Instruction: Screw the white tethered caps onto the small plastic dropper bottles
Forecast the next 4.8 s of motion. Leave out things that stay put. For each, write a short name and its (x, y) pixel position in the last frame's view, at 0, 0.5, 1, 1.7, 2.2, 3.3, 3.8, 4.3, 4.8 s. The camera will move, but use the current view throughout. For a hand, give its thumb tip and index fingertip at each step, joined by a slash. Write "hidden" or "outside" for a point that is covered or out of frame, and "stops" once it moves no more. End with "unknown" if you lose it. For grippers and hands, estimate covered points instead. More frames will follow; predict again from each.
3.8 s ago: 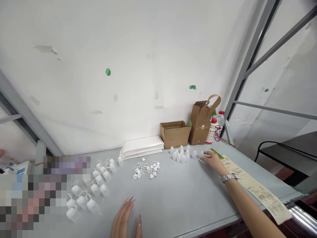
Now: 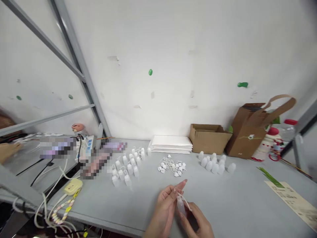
small translucent dropper bottle: (181, 206) (183, 207) (183, 206) (186, 207) (186, 207) (189, 211) (188, 212) (188, 211) (184, 206)
white cap tether strap: (184, 199) (184, 197) (181, 191) (186, 196) (186, 193) (178, 195) (178, 198) (175, 197) (177, 191)
left hand: (178, 189)/(179, 196) (179, 189)/(181, 196) (177, 189)/(181, 198) (184, 202)/(184, 191) (184, 200)/(185, 194) (185, 202)/(187, 192) (187, 202)/(188, 195) (187, 203)/(187, 194) (185, 199)/(185, 189)

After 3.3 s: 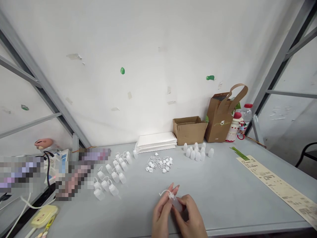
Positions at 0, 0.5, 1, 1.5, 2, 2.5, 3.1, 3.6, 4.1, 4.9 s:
white cap tether strap: (165, 191) (165, 194) (163, 193) (163, 187) (164, 186) (163, 187) (165, 185) (166, 184) (165, 185) (168, 182)
left hand: (171, 196)/(174, 186) (174, 195)/(175, 188) (174, 196)/(174, 187) (171, 194)/(171, 183) (168, 193)/(174, 186) (168, 195)/(174, 188) (168, 197)/(174, 187) (167, 197)/(174, 186) (166, 195)/(173, 188) (163, 188)/(169, 186)
right hand: (174, 204)/(174, 207) (176, 207)/(173, 204) (176, 205)/(172, 204) (172, 205)/(169, 200) (172, 207)/(172, 210) (172, 208)/(171, 207) (171, 208)/(172, 209) (171, 207)/(174, 211) (171, 208)/(176, 215) (173, 209)/(177, 214)

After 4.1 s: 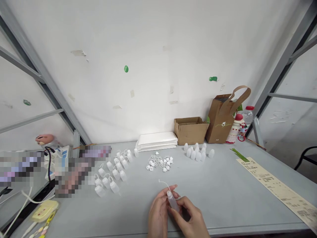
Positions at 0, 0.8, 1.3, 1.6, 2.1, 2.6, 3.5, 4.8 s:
small translucent dropper bottle: (173, 202) (175, 200) (176, 200) (175, 200) (176, 196) (173, 201) (174, 196) (173, 196)
white cap tether strap: (165, 183) (169, 181) (171, 181) (169, 181) (172, 177) (166, 181) (169, 181) hidden
white needle-tip cap: (148, 167) (148, 167) (148, 166) (146, 167) (160, 186) (166, 190) stops
left hand: (166, 193)/(174, 187) (164, 187)/(169, 185) (147, 166)/(148, 165) (144, 167)/(146, 167) (161, 185)/(162, 182) (168, 189)/(169, 189) (166, 187)/(166, 187) (165, 193)/(166, 190)
right hand: (171, 206)/(176, 213) (174, 207)/(177, 213) (175, 206)/(177, 210) (174, 205)/(175, 209) (175, 201)/(173, 200) (173, 206)/(175, 209) (174, 200)/(172, 199) (177, 201)/(173, 199)

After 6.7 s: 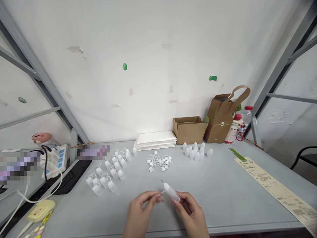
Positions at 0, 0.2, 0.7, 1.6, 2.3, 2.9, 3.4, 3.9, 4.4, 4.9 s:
small translucent dropper bottle: (172, 193) (171, 197) (169, 200) (168, 201) (169, 201) (169, 199) (168, 201) (145, 161) (134, 156) (135, 156)
white cap tether strap: (161, 193) (155, 194) (153, 194) (153, 198) (157, 200) (156, 196) (156, 198) hidden hidden hidden
white needle-tip cap: (165, 186) (165, 191) (161, 193) (161, 194) (162, 194) (163, 192) (161, 195) (144, 158) (133, 151) (134, 151)
left hand: (159, 193)/(161, 197) (150, 185)/(151, 180) (151, 183)/(152, 181) (155, 184)/(157, 186) (160, 184)/(162, 187) (154, 181)/(160, 185) (154, 186)/(157, 187) (145, 195)/(146, 184) stops
right hand: (174, 200)/(173, 198) (174, 203)/(173, 200) (171, 207)/(170, 204) (171, 208)/(169, 206) (171, 207)/(170, 207) (172, 205)/(170, 202) (168, 206)/(165, 199) (143, 165)/(144, 165) (135, 160)/(138, 156) (188, 156)/(190, 151)

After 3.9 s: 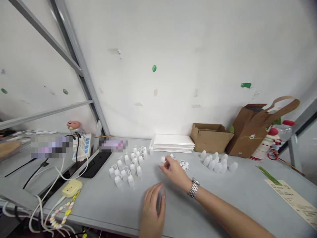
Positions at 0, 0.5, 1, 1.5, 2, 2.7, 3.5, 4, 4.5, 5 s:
small translucent dropper bottle: (164, 163) (151, 155) stops
white needle-tip cap: (163, 159) (151, 150) stops
small translucent dropper bottle: (224, 169) (224, 169) (223, 169) (223, 169) (228, 177) (205, 203) (206, 199) (204, 200) (201, 201) (198, 203)
white cap tether strap: hidden hidden hidden hidden hidden (178, 167) (173, 161) (175, 161) (175, 159) (173, 157)
left hand: (163, 196)/(164, 185) (162, 197)/(164, 186) (162, 196)/(164, 186) (163, 196)/(163, 186) (164, 193)/(165, 185) (176, 168)/(180, 170) (173, 160)/(175, 161) (175, 160)/(179, 156) (175, 156)/(177, 154) (171, 156)/(173, 153)
right hand: (161, 166)/(162, 166) (151, 159)/(154, 155) (210, 166)/(210, 161) (222, 171)/(224, 169) (224, 181)/(225, 180) (202, 206)/(202, 203) stops

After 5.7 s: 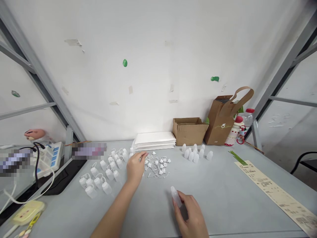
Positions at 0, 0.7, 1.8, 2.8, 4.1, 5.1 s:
white cap tether strap: (145, 159) (162, 186) (164, 183) (164, 186) (169, 182) (164, 181)
left hand: (147, 154)/(149, 153) (165, 185)/(166, 186) (171, 197)/(174, 187) (168, 194)/(173, 184) (172, 192)/(176, 186) (170, 192)/(172, 182)
right hand: (176, 202)/(174, 194) (172, 206)/(169, 200) (171, 205)/(170, 198) (170, 205)/(169, 203) (172, 201)/(173, 207) (171, 204)/(168, 198)

